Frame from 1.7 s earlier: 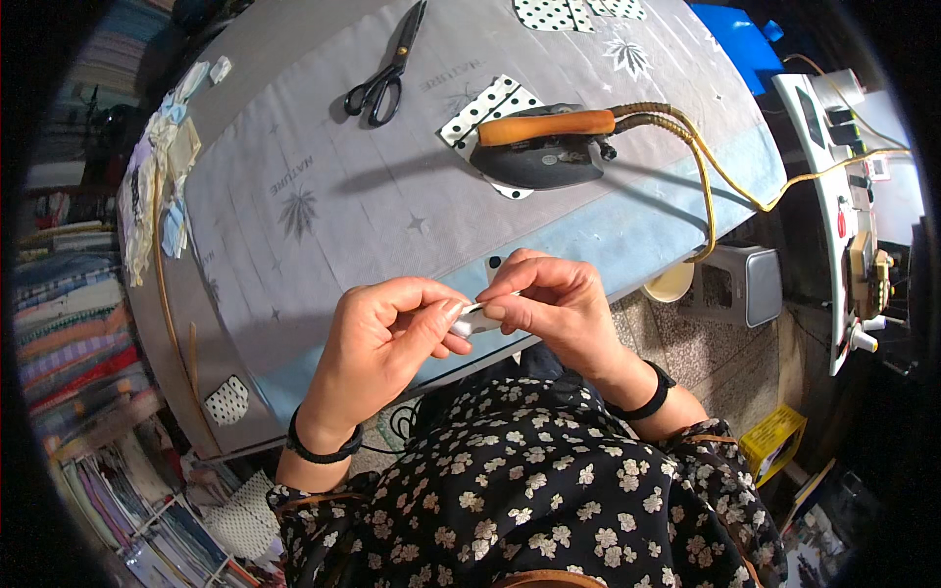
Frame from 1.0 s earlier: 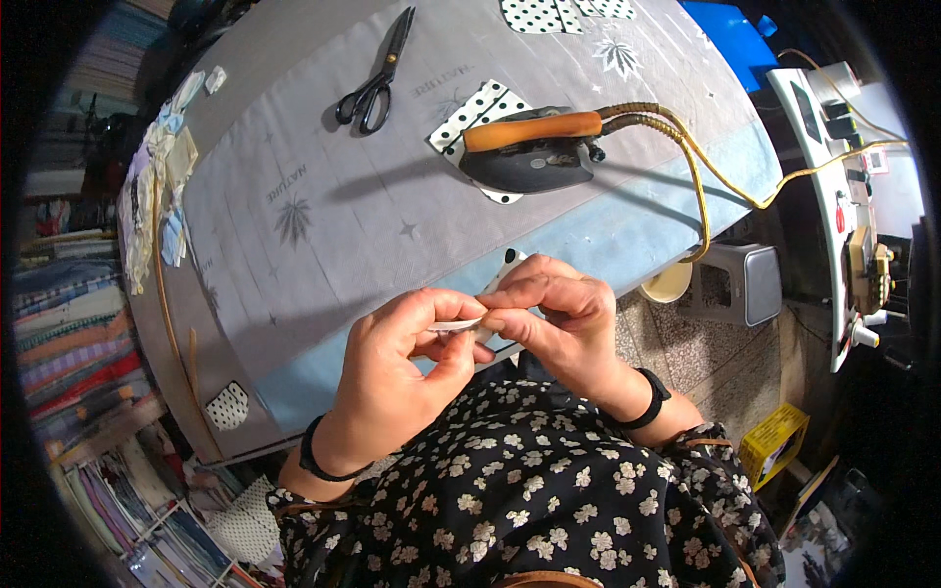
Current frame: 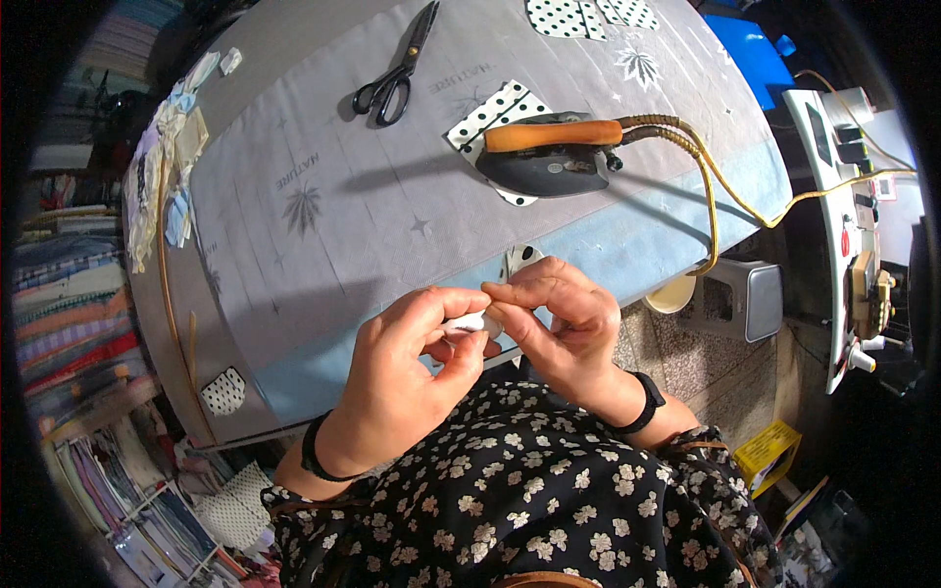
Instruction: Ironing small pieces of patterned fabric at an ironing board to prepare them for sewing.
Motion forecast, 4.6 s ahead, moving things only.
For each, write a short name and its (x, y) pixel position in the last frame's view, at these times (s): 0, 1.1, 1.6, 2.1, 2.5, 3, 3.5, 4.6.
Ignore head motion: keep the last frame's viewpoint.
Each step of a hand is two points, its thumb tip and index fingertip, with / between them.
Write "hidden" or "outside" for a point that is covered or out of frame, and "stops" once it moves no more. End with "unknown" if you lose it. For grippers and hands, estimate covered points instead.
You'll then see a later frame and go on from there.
white fabric piece with black polka dots: (478, 319) (494, 311) (485, 321) (480, 330) (476, 331) (478, 340) (482, 345) (491, 335)
left hand: (472, 334)/(478, 311) (487, 332)/(485, 314) (475, 334)/(471, 321) (476, 345)/(474, 323) (473, 347)/(470, 325) (465, 349)/(460, 337) (478, 357)/(479, 337) (476, 348)/(472, 335)
right hand: (492, 314)/(493, 301) (504, 309)/(509, 300) (491, 323)/(502, 316) (486, 332)/(495, 315) (486, 326)/(497, 317) (485, 342)/(496, 334) (492, 348)/(498, 324) (502, 349)/(509, 335)

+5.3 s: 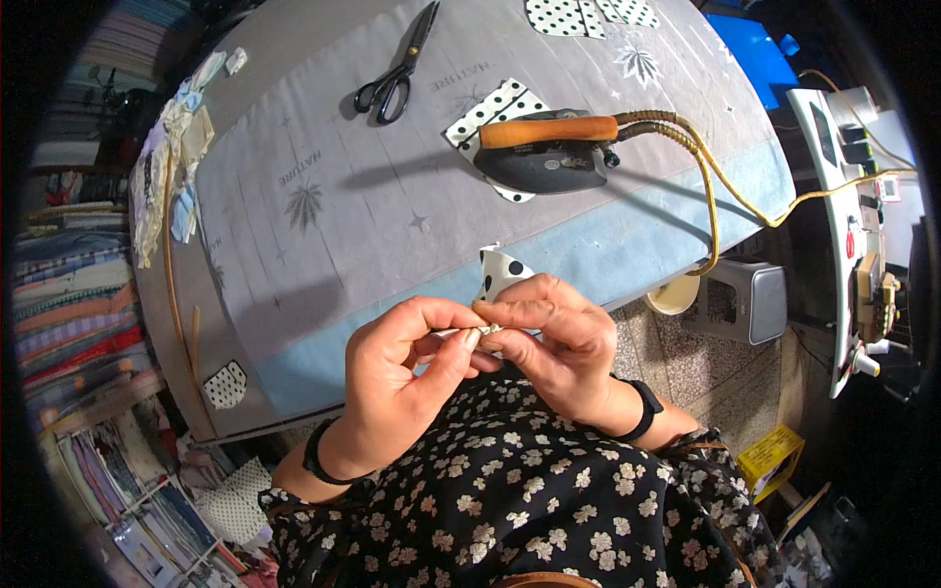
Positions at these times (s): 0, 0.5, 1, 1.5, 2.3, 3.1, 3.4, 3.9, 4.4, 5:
white fabric piece with black polka dots: (487, 320) (484, 326) (481, 329) (489, 331) (482, 340) (495, 331) (485, 337) (483, 335) (473, 311) (471, 326)
left hand: (468, 335)/(474, 323) (469, 339)/(470, 317) (472, 339)/(474, 324) (473, 348)/(474, 329) (477, 356)/(478, 333) (479, 347)/(471, 331) (476, 350)/(482, 330) (462, 327)/(471, 327) (465, 337)/(457, 324) (450, 302)/(465, 321)
right hand: (486, 338)/(487, 309) (504, 329)/(502, 320) (490, 332)/(491, 311) (497, 331)/(500, 324) (497, 337)/(505, 328) (505, 351)/(512, 339) (499, 340)/(505, 325) (498, 332)/(495, 327) (491, 338)/(492, 326) (491, 328)/(491, 319)

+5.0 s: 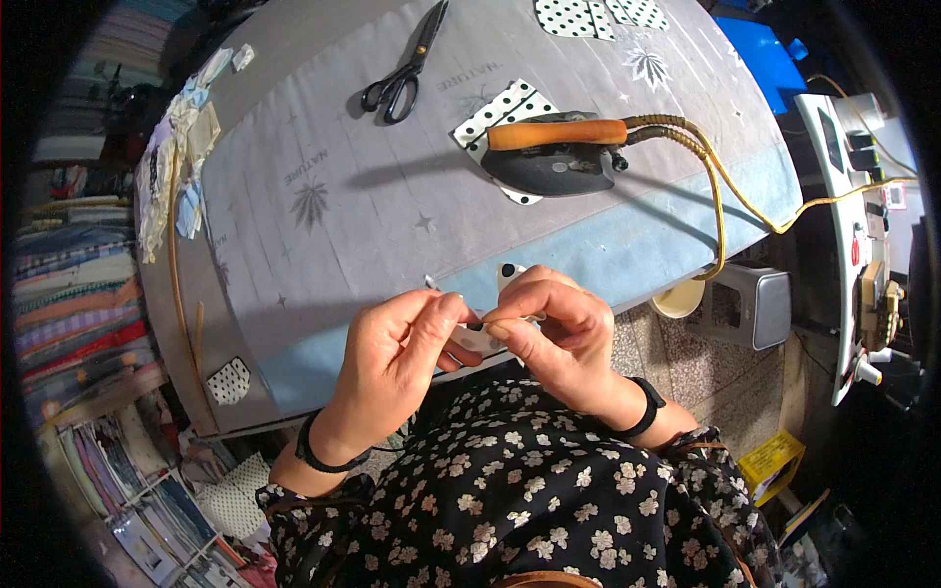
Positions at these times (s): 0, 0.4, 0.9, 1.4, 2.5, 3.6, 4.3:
white fabric piece with black polka dots: (475, 331) (486, 327) (485, 313) (482, 313) (459, 288) (467, 308) (463, 314)
left hand: (454, 307)/(470, 325) (464, 325)/(475, 322) (473, 331)/(470, 322) (470, 349)/(479, 313) (457, 316)/(454, 311) (453, 308)/(458, 306) (461, 330)/(467, 310)
right hand: (496, 332)/(495, 324) (500, 325)/(497, 319) (499, 331)/(499, 321) (496, 313)/(498, 297) (480, 320)/(481, 312) (483, 310)/(484, 304) (477, 318)/(480, 304)

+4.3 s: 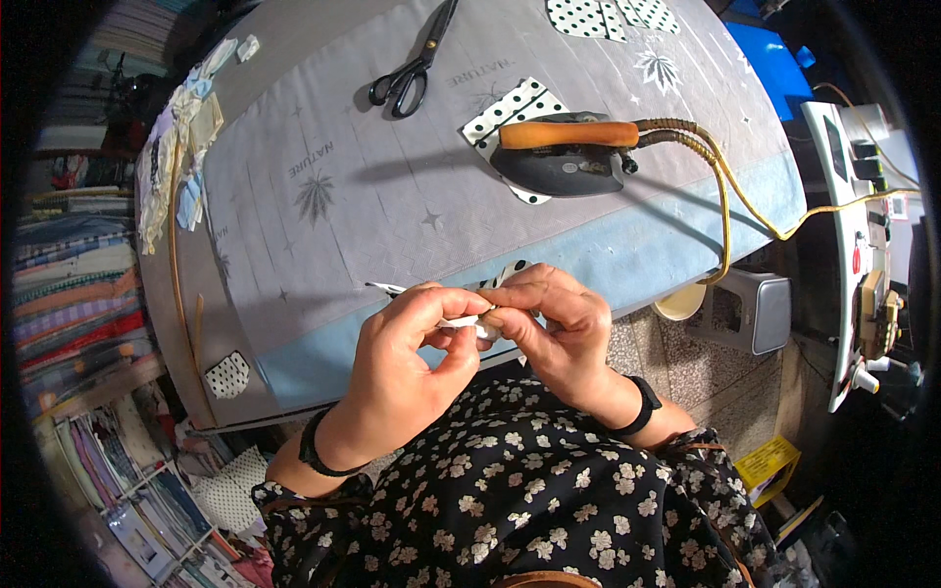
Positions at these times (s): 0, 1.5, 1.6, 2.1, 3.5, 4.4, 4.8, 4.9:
white fabric piece with black polka dots: (473, 315) (456, 285) (456, 285) (450, 280) (456, 295) (472, 314) (477, 299) (477, 299)
left hand: (472, 331)/(478, 311) (456, 317)/(448, 281) (455, 315)/(447, 282) (445, 309)/(436, 300) (448, 329)/(449, 313) (439, 320)/(449, 304) (452, 322)/(462, 303) (456, 322)/(464, 303)
right hand: (488, 319)/(491, 305) (480, 303)/(484, 302) (480, 303)/(483, 302) (469, 310)/(477, 302) (466, 322)/(469, 311) (491, 329)/(493, 324) (493, 319)/(497, 312) (493, 320)/(498, 312)

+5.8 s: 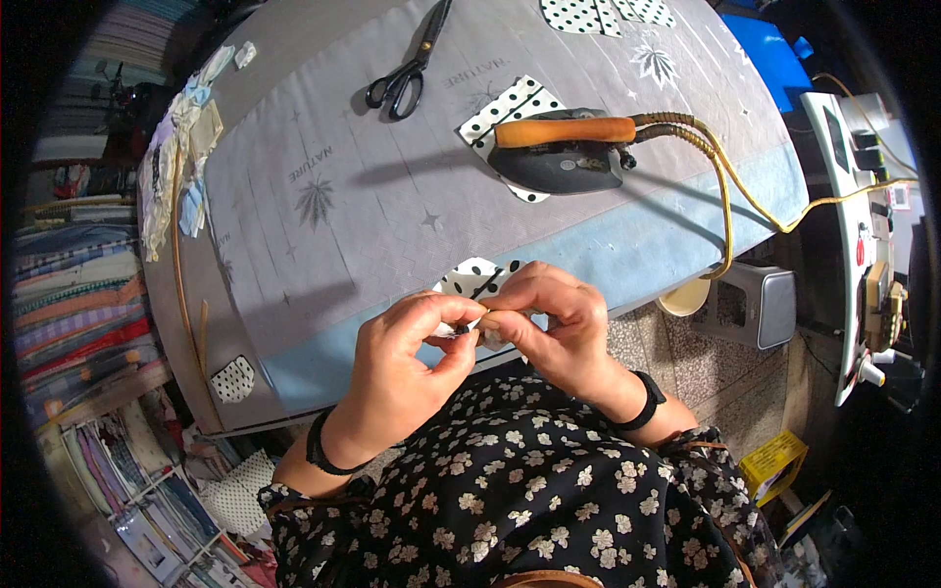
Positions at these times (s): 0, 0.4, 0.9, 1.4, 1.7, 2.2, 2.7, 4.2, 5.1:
white fabric piece with black polka dots: (476, 294) (483, 290) (484, 302) (486, 304) (480, 304) (481, 308) (481, 309) (474, 319) (464, 311)
right hand: (486, 323)/(494, 313) (491, 327)/(501, 320) (492, 328)/(498, 325) (493, 336)/(500, 326) (491, 341)/(496, 329) (497, 328)/(501, 324) (490, 335)/(500, 325) (488, 339)/(495, 332) (476, 321)/(472, 302)

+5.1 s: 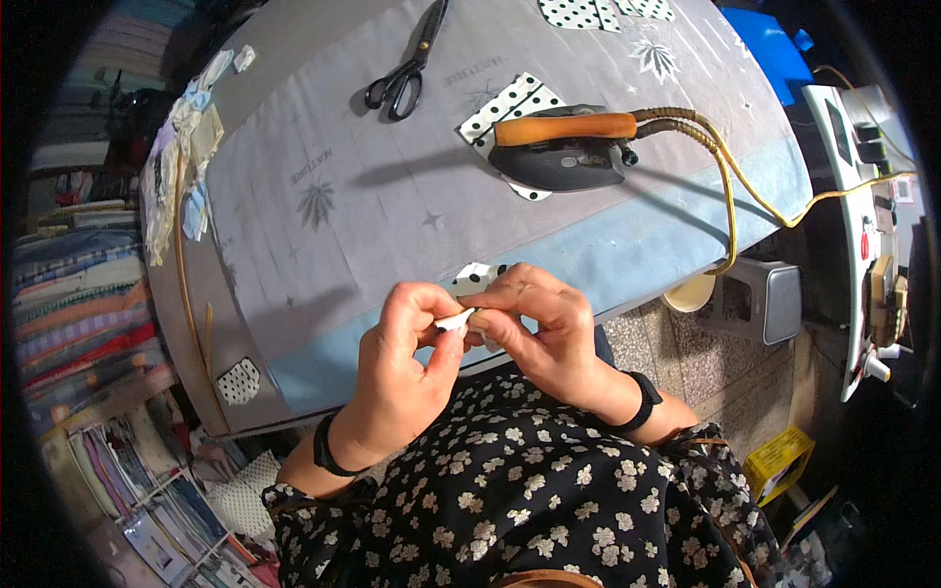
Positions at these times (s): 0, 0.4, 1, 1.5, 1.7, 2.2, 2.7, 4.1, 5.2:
white fabric piece with black polka dots: (465, 312) (469, 313) (469, 304) (464, 289) (471, 289) (476, 310) (472, 322) (585, 279) (647, 260)
left hand: (461, 328)/(463, 311) (458, 329)/(456, 310) (450, 323)/(451, 318) (450, 326)/(446, 314) (456, 332)/(456, 320) (462, 339)/(454, 317) (455, 352)/(452, 340) (530, 271)/(553, 284) (681, 297)/(648, 224)
right hand: (477, 322)/(473, 303) (483, 321)/(482, 317) (474, 324)/(480, 320) (467, 333)/(472, 320) (467, 334)/(468, 320) (483, 333)/(484, 328) (472, 355)/(475, 344) (601, 206)/(589, 228) (644, 189)/(637, 227)

